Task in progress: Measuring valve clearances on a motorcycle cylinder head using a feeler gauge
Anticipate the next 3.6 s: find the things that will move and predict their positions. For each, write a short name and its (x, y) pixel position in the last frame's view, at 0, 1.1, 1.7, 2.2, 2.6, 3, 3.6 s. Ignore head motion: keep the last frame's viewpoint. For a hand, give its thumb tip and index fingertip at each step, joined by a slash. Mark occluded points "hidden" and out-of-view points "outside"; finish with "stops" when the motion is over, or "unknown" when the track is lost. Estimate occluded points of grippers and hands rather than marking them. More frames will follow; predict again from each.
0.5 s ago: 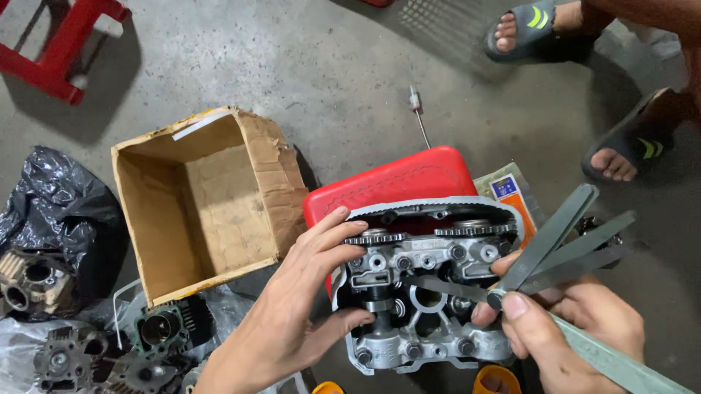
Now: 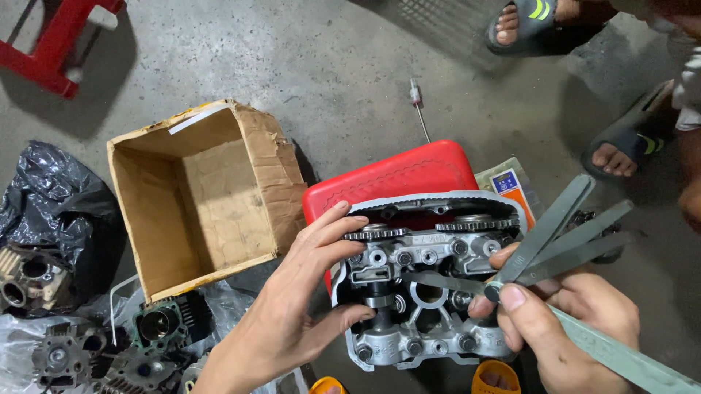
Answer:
fanned metal feeler gauge: (531, 279) (473, 281) (539, 317) (511, 308) (463, 304) (490, 293) (482, 374)
left hand: (370, 317)/(368, 249) (361, 317)/(359, 251) (368, 323)/(362, 262) (368, 316)/(361, 256) (364, 318)/(358, 252) (363, 317)/(358, 253) (381, 390)/(393, 338)
right hand: (516, 295)/(499, 258) (456, 304)/(454, 274) (520, 349)/(518, 315) (504, 330)/(492, 306) (450, 333)/(454, 313) (484, 327)/(468, 301) outside/(442, 391)

